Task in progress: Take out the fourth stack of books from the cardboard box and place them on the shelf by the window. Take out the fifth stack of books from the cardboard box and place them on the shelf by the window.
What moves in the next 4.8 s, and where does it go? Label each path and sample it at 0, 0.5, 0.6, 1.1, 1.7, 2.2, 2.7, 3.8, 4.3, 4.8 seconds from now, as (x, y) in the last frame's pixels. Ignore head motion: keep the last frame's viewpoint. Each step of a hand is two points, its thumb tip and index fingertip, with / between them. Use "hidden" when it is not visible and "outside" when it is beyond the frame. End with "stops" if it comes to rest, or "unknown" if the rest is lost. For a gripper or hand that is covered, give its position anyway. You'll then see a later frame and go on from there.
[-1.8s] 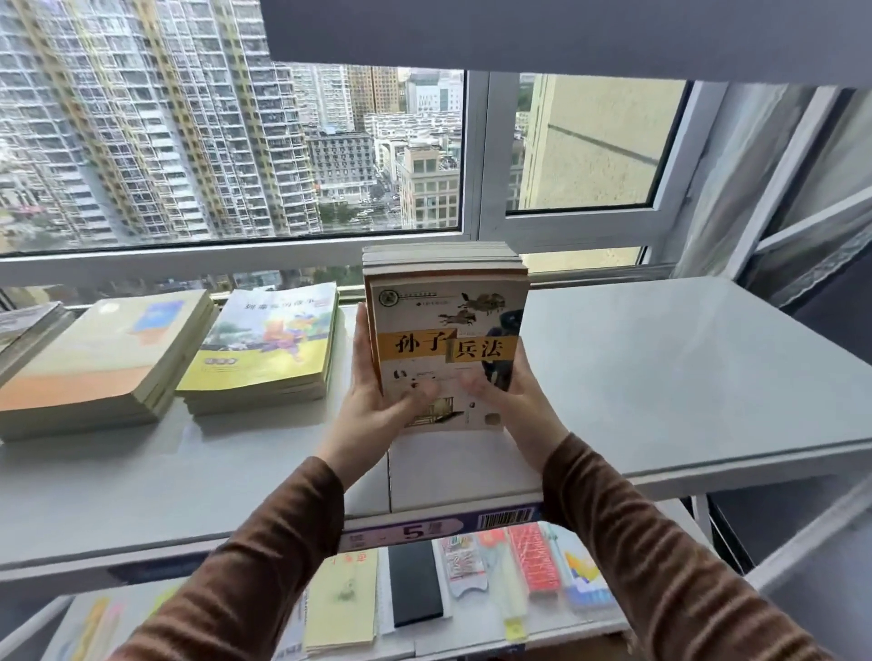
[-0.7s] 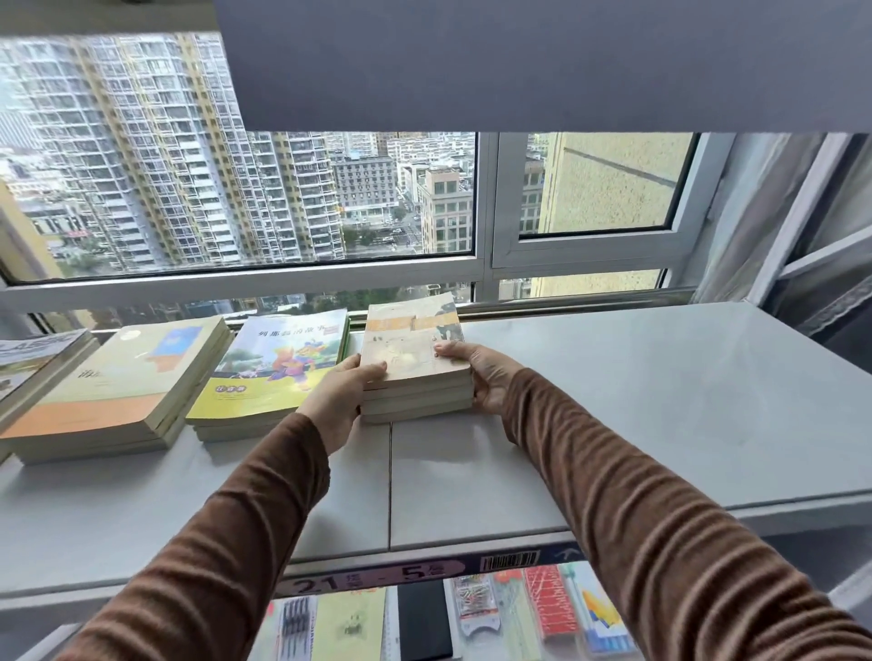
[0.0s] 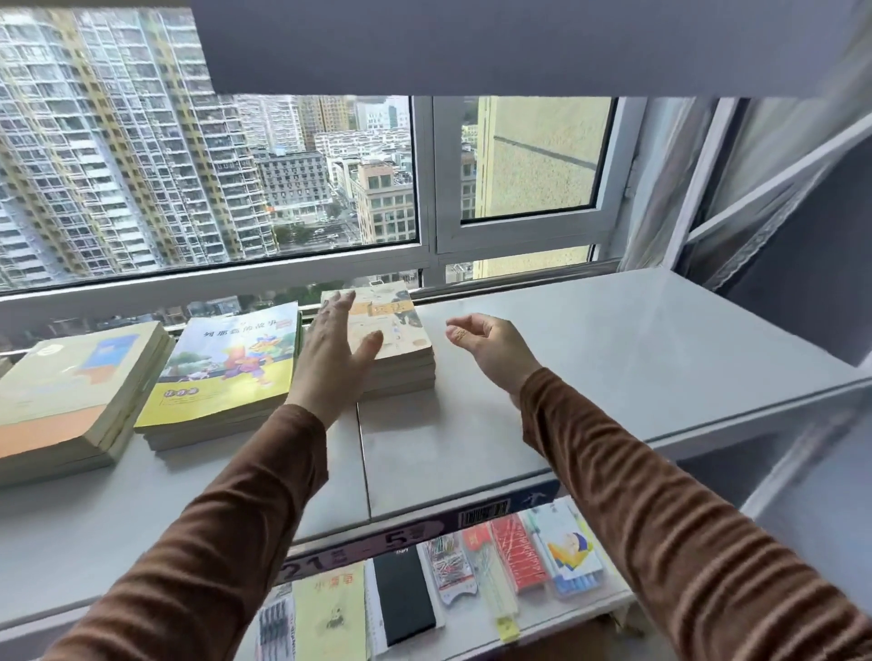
stack of orange-cover books (汉字的故事): hidden hidden hidden hidden hidden hidden hidden hidden outside (750, 506)
left hand: (375, 336)/(350, 295) (674, 466)/(676, 439) (777, 544)/(779, 514) unknown
right hand: (449, 331)/(447, 332) (737, 488)/(732, 474) (862, 584)/(855, 564) unknown

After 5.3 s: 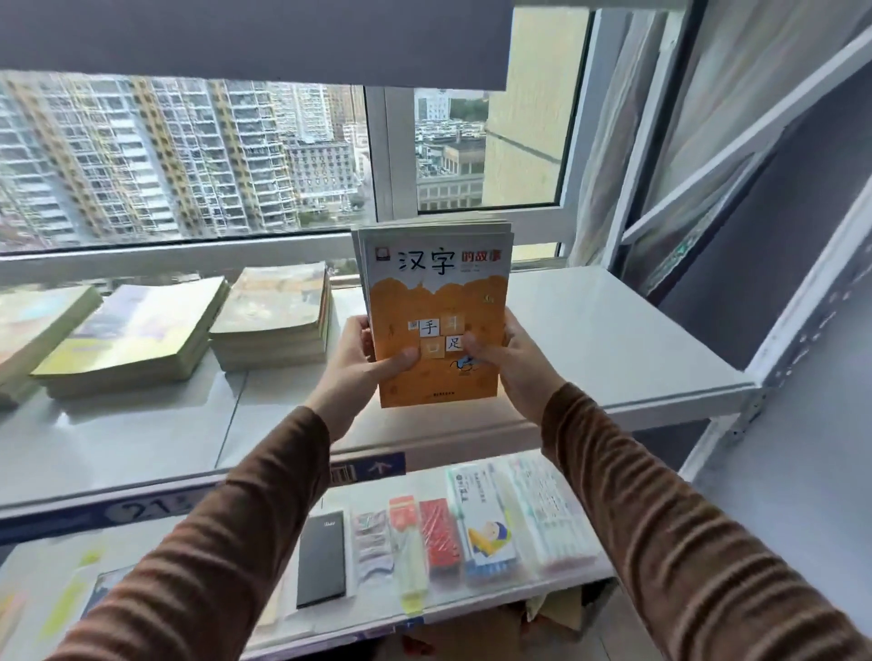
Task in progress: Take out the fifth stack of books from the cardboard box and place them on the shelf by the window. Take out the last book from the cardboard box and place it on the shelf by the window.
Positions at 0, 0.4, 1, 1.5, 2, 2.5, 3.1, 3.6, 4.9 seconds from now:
stack of orange-cover books (汉字的故事): (436, 315) (437, 304) (417, 276) (397, 291) stops
left hand: (419, 353)/(393, 326) (422, 334)/(371, 269) (398, 295)/(390, 271) (378, 305)/(373, 297) (385, 295)/(355, 282) (473, 415)/(479, 387) outside unknown
right hand: (458, 333)/(466, 310) (448, 311)/(461, 283) (441, 298)/(442, 295) (412, 298)/(413, 299) (450, 292)/(459, 290) (538, 439)/(546, 412) outside unknown

